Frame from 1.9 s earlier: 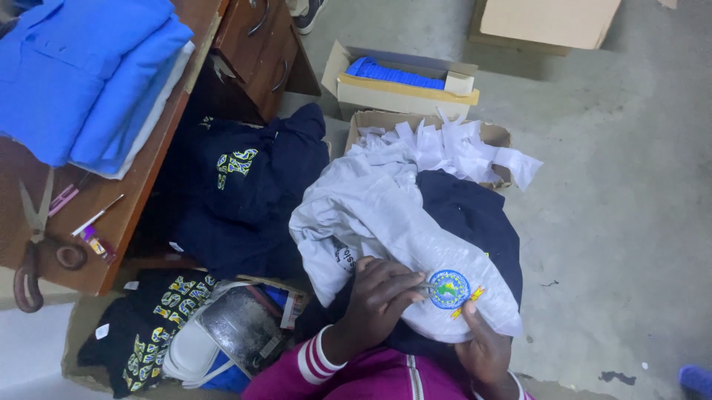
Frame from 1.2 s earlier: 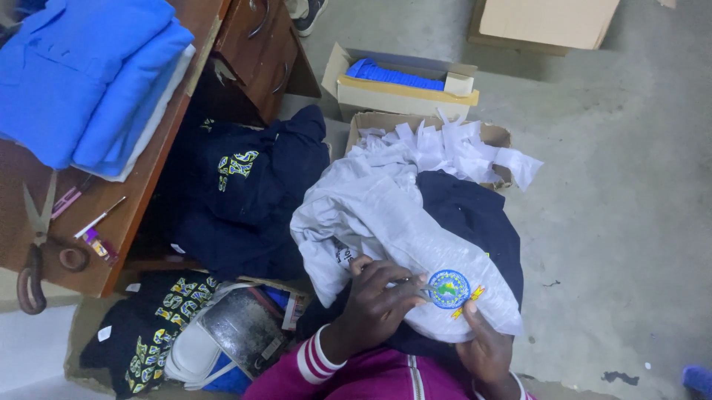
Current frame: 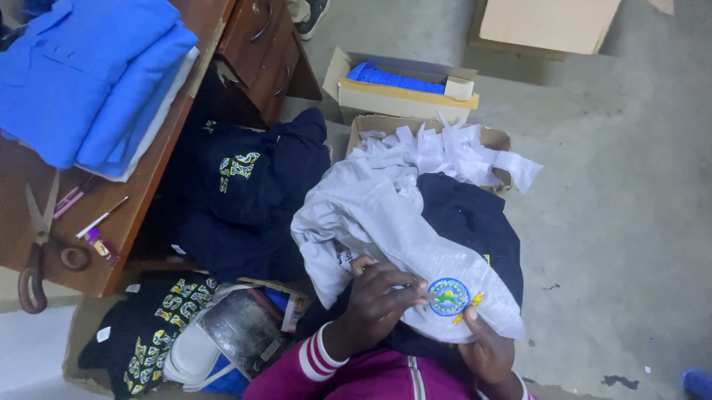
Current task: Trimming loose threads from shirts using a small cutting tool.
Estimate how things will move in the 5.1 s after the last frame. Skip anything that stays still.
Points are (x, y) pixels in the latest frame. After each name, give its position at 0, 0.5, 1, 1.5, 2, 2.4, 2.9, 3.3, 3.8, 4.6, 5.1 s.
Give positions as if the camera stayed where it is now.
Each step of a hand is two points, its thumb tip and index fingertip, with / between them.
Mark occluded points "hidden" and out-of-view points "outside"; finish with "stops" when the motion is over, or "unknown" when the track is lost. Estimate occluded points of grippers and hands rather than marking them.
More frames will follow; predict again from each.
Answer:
left hand: (424, 296)/(426, 289) (423, 297)/(424, 290) (427, 290)/(426, 274) (433, 300)/(431, 289) (430, 289)/(427, 276) (439, 305)/(437, 291) stops
right hand: (461, 313)/(463, 293) (463, 315)/(466, 290) (453, 328)/(464, 313) (452, 323)/(472, 309) (457, 312)/(455, 282) (466, 304)/(467, 275) (472, 299)/(465, 273) (467, 304)/(464, 273) stops

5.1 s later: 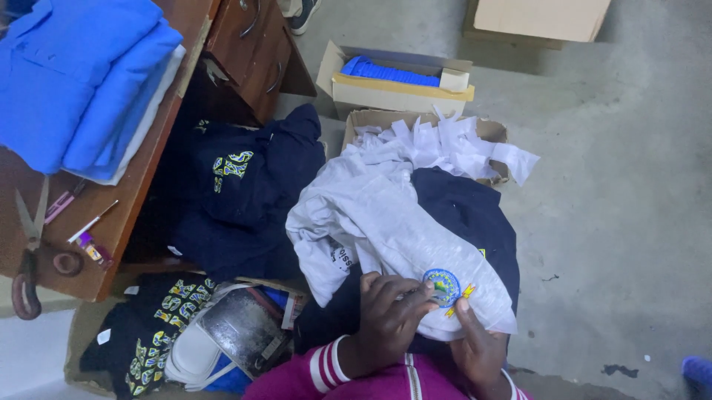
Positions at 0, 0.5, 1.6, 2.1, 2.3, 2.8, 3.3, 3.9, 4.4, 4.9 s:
small metal thread snips: (431, 292) (426, 288) (427, 290) (428, 290) (427, 288) (426, 290) (412, 278) (423, 290) stops
left hand: (436, 301)/(431, 289) (430, 295)/(424, 283) (428, 292)/(423, 281) (425, 294)/(426, 280) (428, 294)/(427, 280) (429, 295)/(425, 281) (414, 285)/(422, 272) (427, 291)/(423, 284) (424, 287)/(418, 275) (426, 289)/(419, 278)

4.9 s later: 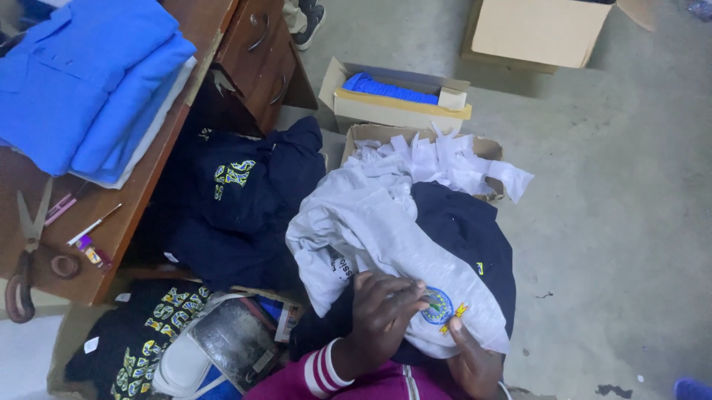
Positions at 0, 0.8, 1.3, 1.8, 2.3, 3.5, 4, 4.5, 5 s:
light grey embroidered shirt: (383, 246) (383, 246) (385, 242) (386, 235) (379, 239) (376, 239) (457, 234) (390, 218) (398, 233)
small metal thread snips: (424, 297) (423, 296) hidden hidden hidden (409, 284) (383, 278) (358, 272) (334, 266)
left hand: (427, 299)/(421, 287) (425, 295)/(422, 288) (443, 376)/(445, 376) (418, 291)/(429, 262) (389, 265)/(394, 239) (402, 291)/(413, 273) (332, 235)/(325, 215) (336, 239)/(326, 248) (349, 269)/(357, 252)
right hand: (452, 320)/(453, 287) (452, 322)/(457, 284) (478, 297)/(455, 300) (471, 284)/(455, 267) (458, 287)/(442, 275) (441, 314)/(444, 296) (546, 233)/(545, 208) (464, 269)/(454, 256) (436, 286)/(413, 260)

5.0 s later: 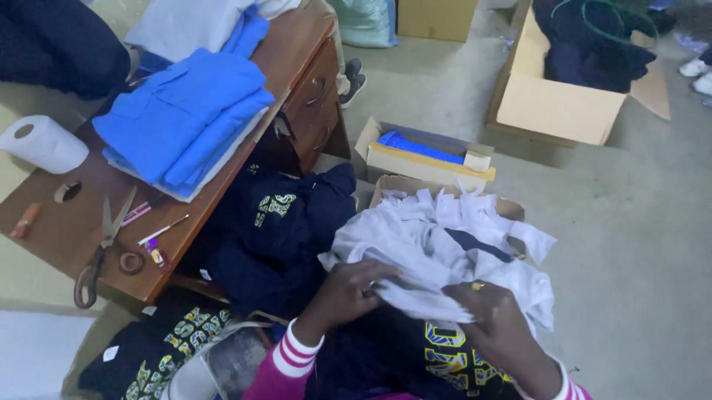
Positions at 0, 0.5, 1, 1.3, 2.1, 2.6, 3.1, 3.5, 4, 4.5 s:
light grey embroidered shirt: (432, 264) (415, 280) (411, 282) (424, 281) (435, 276) (456, 264) (458, 273) stops
small metal thread snips: (370, 288) (320, 272) (406, 364) (438, 399) (417, 290) (476, 231) (454, 304) (443, 318) (445, 305) (451, 310)
left hand: (384, 293)/(394, 277) (341, 247)/(362, 225) (440, 329)/(459, 323) (445, 390)/(458, 390) (427, 283)/(432, 280) (460, 239)/(479, 226) (453, 309)/(462, 285) (449, 335)/(451, 299) (446, 312)/(451, 296) (447, 315)/(456, 301)
right hand: (464, 318)/(444, 291) (397, 377)/(400, 372) (466, 367)/(453, 344) (444, 325)/(436, 330) (448, 334)/(452, 304) (470, 321)/(475, 310) (472, 330)/(478, 307) (473, 314)/(474, 293) (484, 303)/(485, 282) (481, 305)/(482, 285)

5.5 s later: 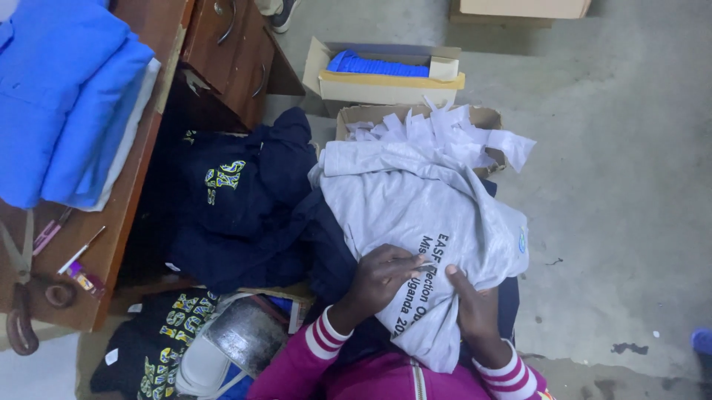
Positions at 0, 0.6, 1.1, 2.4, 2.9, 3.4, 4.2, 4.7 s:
small metal thread snips: (422, 264) (426, 260) (427, 259) (429, 256) (429, 259) (426, 256) (428, 254) (429, 250)
left hand: (418, 270)/(425, 258) (421, 266)/(427, 252) (420, 267)/(425, 252) (421, 262)/(427, 246) (423, 263)/(430, 246) (419, 259)/(429, 248) (421, 255)/(429, 248) (425, 255)/(430, 239)

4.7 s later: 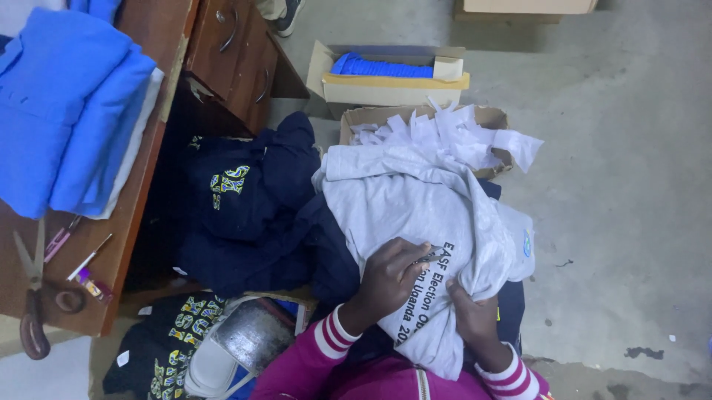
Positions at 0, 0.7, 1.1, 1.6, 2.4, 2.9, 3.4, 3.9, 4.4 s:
small metal thread snips: (428, 256) (426, 257) (428, 254) (427, 256) (431, 254) (428, 255) (417, 248) (416, 300) (412, 283)
left hand: (424, 260)/(429, 245) (424, 256)/(433, 247) (425, 257)/(431, 245) (424, 258)/(429, 245) (425, 257)/(431, 244) (424, 256)/(429, 244) (418, 252)/(420, 237) (411, 302)/(415, 286) (406, 287)/(413, 271)
right hand: (451, 281)/(462, 257) (451, 283)/(460, 266) (451, 282)/(458, 263) (451, 283)/(463, 261) (451, 281)/(464, 259) (451, 281)/(465, 259) (430, 295)/(431, 271) (435, 284)/(427, 257) (440, 282)/(443, 256)

